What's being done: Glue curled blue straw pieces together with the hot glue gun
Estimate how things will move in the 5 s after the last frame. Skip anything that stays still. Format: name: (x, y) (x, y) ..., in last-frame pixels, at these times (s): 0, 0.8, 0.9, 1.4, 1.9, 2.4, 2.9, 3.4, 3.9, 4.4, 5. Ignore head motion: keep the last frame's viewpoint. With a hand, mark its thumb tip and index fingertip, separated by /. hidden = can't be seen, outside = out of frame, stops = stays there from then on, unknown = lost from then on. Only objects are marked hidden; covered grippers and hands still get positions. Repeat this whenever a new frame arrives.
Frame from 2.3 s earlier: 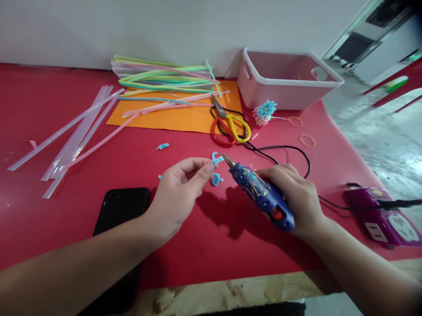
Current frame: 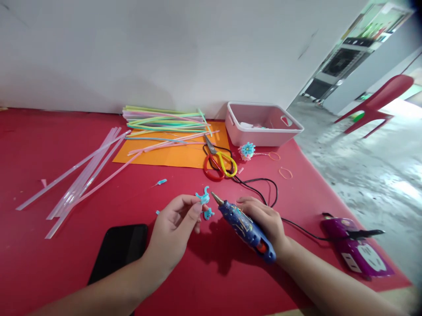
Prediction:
blue hot glue gun: (245, 229) (243, 229) (242, 229) (242, 228) (238, 226) (238, 227) (237, 229) (235, 230) stops
left hand: (202, 202)/(201, 209) (202, 205)/(199, 211) (201, 205)/(199, 210) (201, 203)/(198, 208) (202, 203)/(200, 207) (200, 204)/(199, 210) (199, 205)/(198, 212) (199, 206)/(197, 214) (199, 207)/(198, 216) stops
right hand: (239, 224)/(235, 220) (237, 223)/(234, 220) (236, 223)/(234, 220) (235, 220)/(233, 220) (235, 219)/(233, 221) (234, 220)/(232, 221) (234, 222)/(230, 221) (232, 223)/(229, 222) stops

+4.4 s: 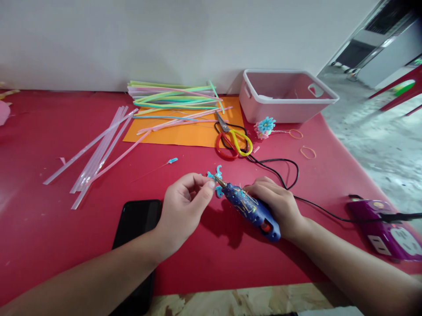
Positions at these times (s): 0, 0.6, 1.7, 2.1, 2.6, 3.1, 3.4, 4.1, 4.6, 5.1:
left hand: (213, 183)/(211, 193) (213, 183)/(209, 194) (214, 178)/(213, 183) (214, 179)/(213, 184) (213, 180)/(211, 189) (211, 181)/(209, 191) (212, 181)/(209, 191) (212, 184)/(208, 195) stops
right hand: (245, 205)/(242, 201) (246, 204)/(242, 200) (252, 197)/(247, 195) (251, 196)/(245, 194) (250, 197)/(244, 194) (249, 198)/(243, 194) (250, 197)/(242, 194) (252, 194)/(241, 193) (249, 194)/(242, 196) (249, 195)/(241, 196)

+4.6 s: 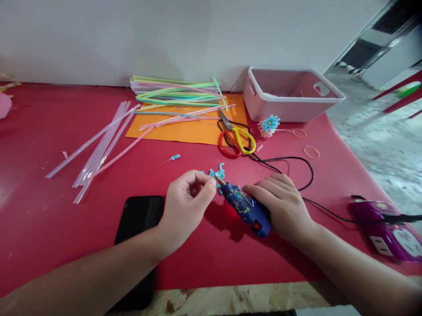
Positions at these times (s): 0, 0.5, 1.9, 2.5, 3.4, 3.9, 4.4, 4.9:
blue hot glue gun: (246, 207) (246, 207) (294, 180) (290, 182) (293, 178) (267, 203) (263, 202) (259, 204)
small curled blue straw piece: (217, 177) (217, 177) (246, 206) (249, 211) (251, 208) (220, 168) (222, 169) (222, 172)
left hand: (214, 180)/(210, 192) (214, 180)/(209, 193) (236, 208)/(245, 209) (244, 213)/(241, 216) (247, 211)/(241, 214) (223, 175)/(215, 181) (226, 175)/(218, 181) (224, 175)/(220, 181)
right hand: (252, 192)/(245, 194) (252, 193)/(244, 194) (254, 205)/(262, 193) (252, 208)/(260, 197) (260, 202)/(261, 191) (254, 202)/(258, 200) (257, 203)/(258, 200) (255, 204)/(255, 201)

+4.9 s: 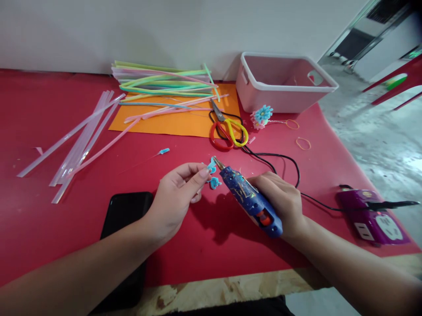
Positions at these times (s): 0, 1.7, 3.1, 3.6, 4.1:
blue hot glue gun: (249, 197) (292, 196) (283, 180) (280, 180) (272, 208)
small curled blue straw piece: (211, 166) (222, 176) (231, 192) (227, 189) (215, 173)
left hand: (213, 169)/(209, 176) (222, 181)/(216, 186) (227, 200)/(222, 211) (220, 198)/(216, 204) (212, 184)/(209, 190)
right hand: (245, 198)/(245, 194) (246, 192)/(253, 190) (234, 196)/(248, 186) (233, 196)/(244, 185) (241, 202)/(244, 204)

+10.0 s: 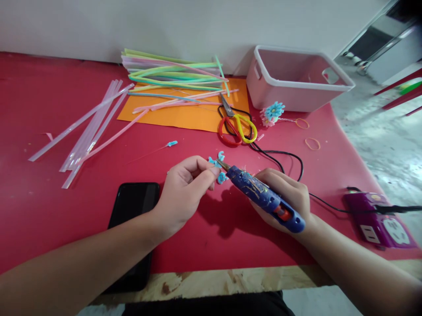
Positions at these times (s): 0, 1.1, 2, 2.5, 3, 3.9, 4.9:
blue hot glue gun: (263, 196) (301, 158) (301, 159) (296, 161) (292, 178) (270, 194) (273, 194)
small curled blue straw piece: (218, 165) (244, 190) (228, 167) stops
left hand: (216, 169)/(210, 183) (238, 199)/(231, 207) (226, 173)/(222, 177) (222, 171)/(221, 174) (225, 173)/(219, 182) (221, 172)/(216, 183) (225, 174)/(218, 181)
right hand: (252, 194)/(253, 192) (252, 185)/(267, 171) (250, 182)/(262, 174) (248, 180)/(261, 174) (254, 180)/(260, 185) (252, 197)/(254, 194) (253, 195)/(255, 192)

